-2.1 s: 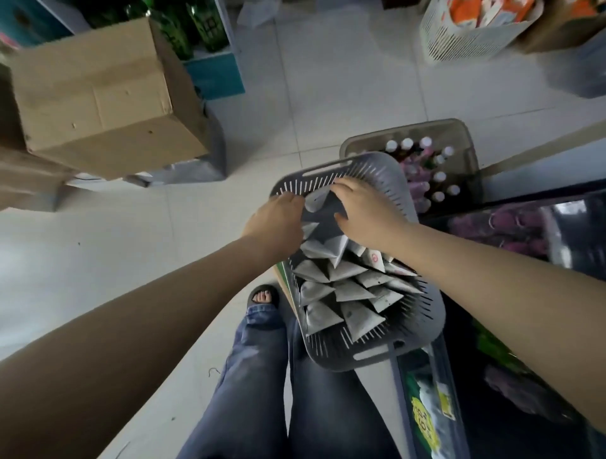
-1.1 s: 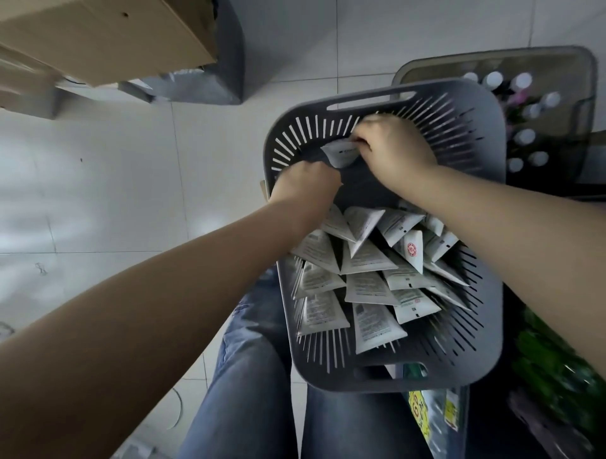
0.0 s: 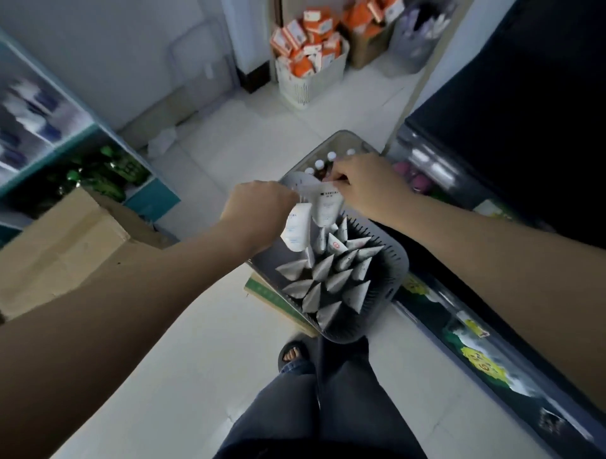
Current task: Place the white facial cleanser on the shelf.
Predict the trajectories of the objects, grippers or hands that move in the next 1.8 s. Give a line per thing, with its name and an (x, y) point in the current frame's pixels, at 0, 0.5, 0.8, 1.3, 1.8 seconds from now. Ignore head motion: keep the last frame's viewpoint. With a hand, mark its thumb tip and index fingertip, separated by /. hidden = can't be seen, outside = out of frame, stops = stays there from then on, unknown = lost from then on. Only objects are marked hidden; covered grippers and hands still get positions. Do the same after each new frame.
white Manting facial cleanser tube: (328, 205) (519, 285) outside hidden hidden
white Manting facial cleanser tube: (297, 227) (435, 295) outside hidden hidden
left hand: (272, 200)/(287, 199) (432, 240)/(453, 245) outside unknown
right hand: (339, 177)/(333, 183) (571, 244)/(544, 250) outside unknown

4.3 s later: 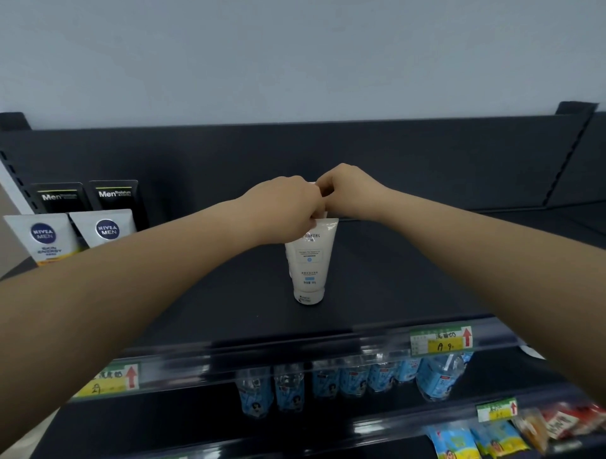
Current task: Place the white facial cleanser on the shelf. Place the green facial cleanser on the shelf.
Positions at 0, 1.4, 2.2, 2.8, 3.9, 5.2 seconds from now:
white Manting facial cleanser tube: (290, 260) (319, 214) (299, 216) stops
left hand: (311, 212)/(316, 220) (313, 219)/(305, 227) (289, 229)/(283, 212) outside/(145, 395) outside outside
right hand: (315, 206)/(316, 212) (320, 192)/(318, 199) (339, 209)/(330, 184) (213, 452)/(187, 352) outside outside

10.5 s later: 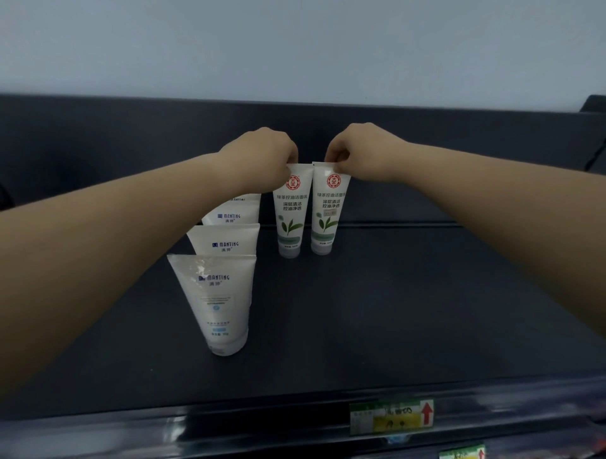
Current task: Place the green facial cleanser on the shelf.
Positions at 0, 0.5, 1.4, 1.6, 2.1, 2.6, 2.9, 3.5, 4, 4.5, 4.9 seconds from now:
left hand: (287, 167)/(295, 163) (285, 164)/(293, 162) (290, 180)/(290, 136) (283, 207)/(277, 146) outside unknown
right hand: (335, 163)/(326, 165) (341, 163)/(330, 167) (316, 178)/(318, 142) (301, 198)/(300, 144) outside unknown

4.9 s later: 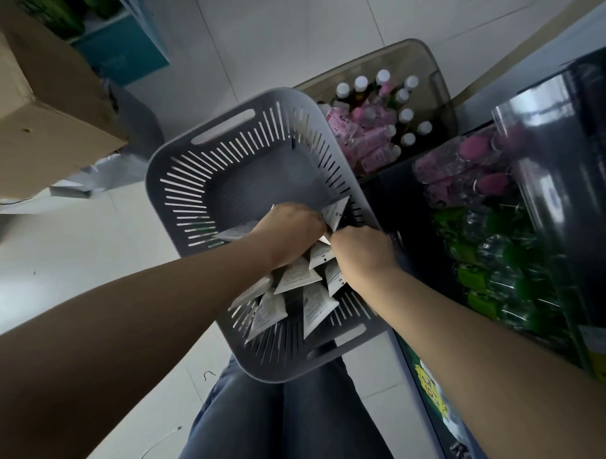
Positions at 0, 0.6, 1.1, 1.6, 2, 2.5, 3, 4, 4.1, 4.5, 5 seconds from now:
green tea facial cleanser tube: (324, 238) (315, 234) outside hidden hidden hidden hidden hidden hidden hidden hidden
green tea facial cleanser tube: (350, 260) (359, 277) hidden hidden hidden hidden hidden hidden hidden hidden hidden
left hand: (312, 222)/(332, 222) (295, 212)/(329, 207) unknown
right hand: (355, 241)/(343, 243) (414, 272)/(401, 294) unknown

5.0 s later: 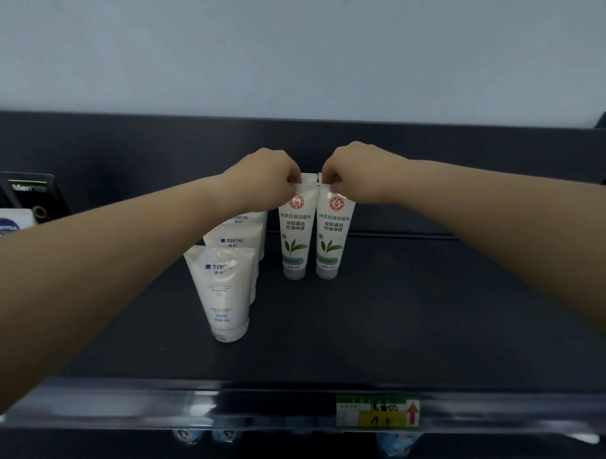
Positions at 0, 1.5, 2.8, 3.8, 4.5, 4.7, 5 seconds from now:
green tea facial cleanser tube: (296, 231) (254, 284) hidden hidden hidden hidden hidden
green tea facial cleanser tube: (332, 232) (295, 309) hidden hidden hidden hidden hidden
left hand: (290, 183)/(300, 184) outside outside outside outside outside outside
right hand: (337, 180)/(327, 187) outside outside outside outside outside outside

